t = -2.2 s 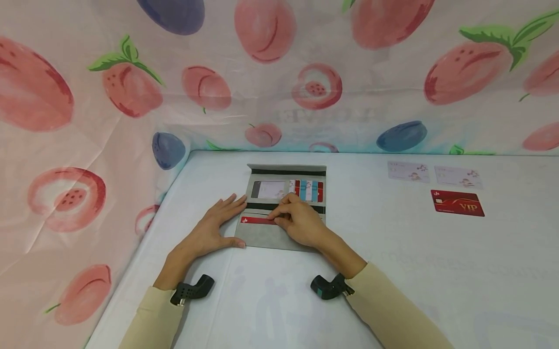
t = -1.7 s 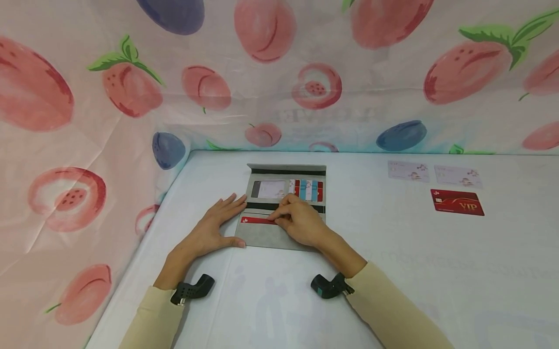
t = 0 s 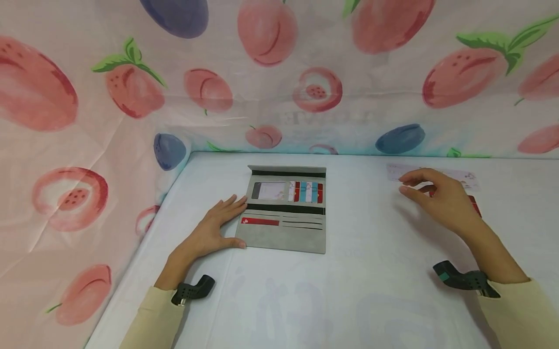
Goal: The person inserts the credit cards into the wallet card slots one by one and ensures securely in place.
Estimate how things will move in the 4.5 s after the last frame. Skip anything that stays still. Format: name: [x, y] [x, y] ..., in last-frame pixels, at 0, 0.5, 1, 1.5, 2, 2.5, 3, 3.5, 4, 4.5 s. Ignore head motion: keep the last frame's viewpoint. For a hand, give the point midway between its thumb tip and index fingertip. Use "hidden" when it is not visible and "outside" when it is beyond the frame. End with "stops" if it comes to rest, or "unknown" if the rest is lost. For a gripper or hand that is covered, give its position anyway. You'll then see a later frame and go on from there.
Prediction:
red VIP card: [473, 203] [473, 203] [473, 203] [457, 203] [458, 202] [462, 200] [458, 203] [446, 192] [410, 188] [365, 183]
right hand: [401, 185] [451, 189] [472, 195] [463, 204] [461, 203] [461, 200] [469, 195] [460, 186] [426, 186] [380, 179]

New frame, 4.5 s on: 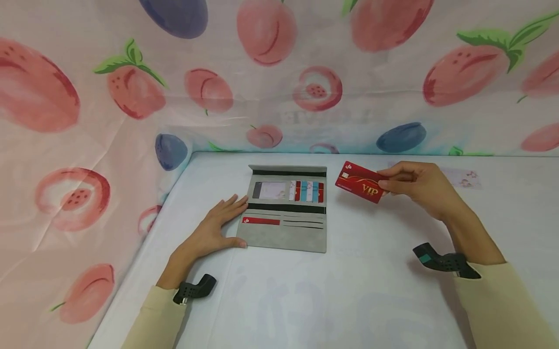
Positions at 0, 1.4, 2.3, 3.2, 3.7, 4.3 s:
red VIP card: [362, 182] [308, 205] [303, 215] [303, 217] stops
right hand: [381, 178] [324, 206] [318, 210] [316, 211] [316, 215] [316, 217]

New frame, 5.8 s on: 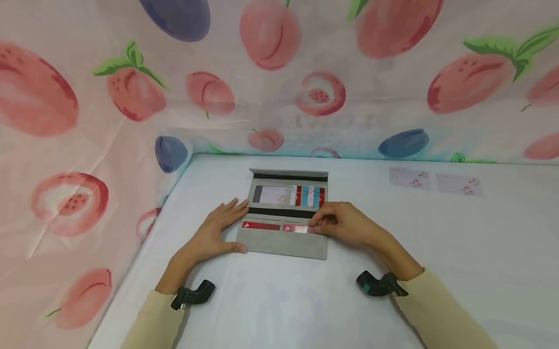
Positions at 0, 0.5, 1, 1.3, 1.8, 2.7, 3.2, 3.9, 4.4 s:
right hand: [315, 228] [314, 227] [312, 228] [311, 227] [311, 226] [412, 170] [427, 177] [422, 179] [420, 178]

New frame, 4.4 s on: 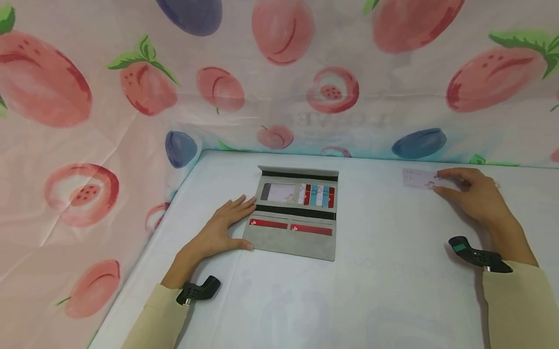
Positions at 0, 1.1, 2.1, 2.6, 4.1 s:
pale lilac floral card: [423, 179] [431, 178] [416, 170] [386, 169] [284, 185]
right hand: [436, 180] [438, 177] [430, 166] [400, 166] [298, 183]

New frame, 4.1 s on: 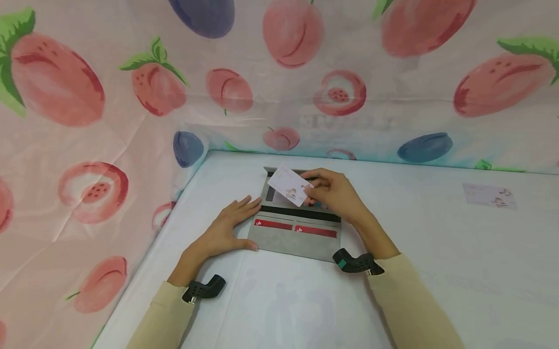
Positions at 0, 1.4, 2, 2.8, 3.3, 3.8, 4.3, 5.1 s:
pale lilac floral card: [291, 186] [281, 204] [277, 208] [277, 209] [277, 210] [276, 211] [275, 216] [274, 217]
right hand: [304, 184] [293, 202] [289, 203] [287, 206] [287, 207] [286, 207] [286, 212] [290, 216]

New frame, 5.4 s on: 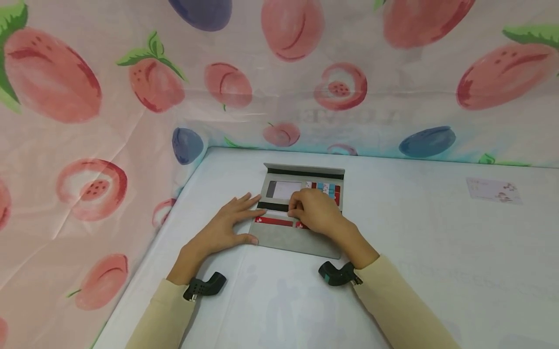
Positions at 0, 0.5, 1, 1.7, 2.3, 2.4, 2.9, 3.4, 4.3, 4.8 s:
left hand: [264, 226] [258, 211] [258, 212] [256, 211] [260, 209] [260, 208] [257, 209] [259, 213] stops

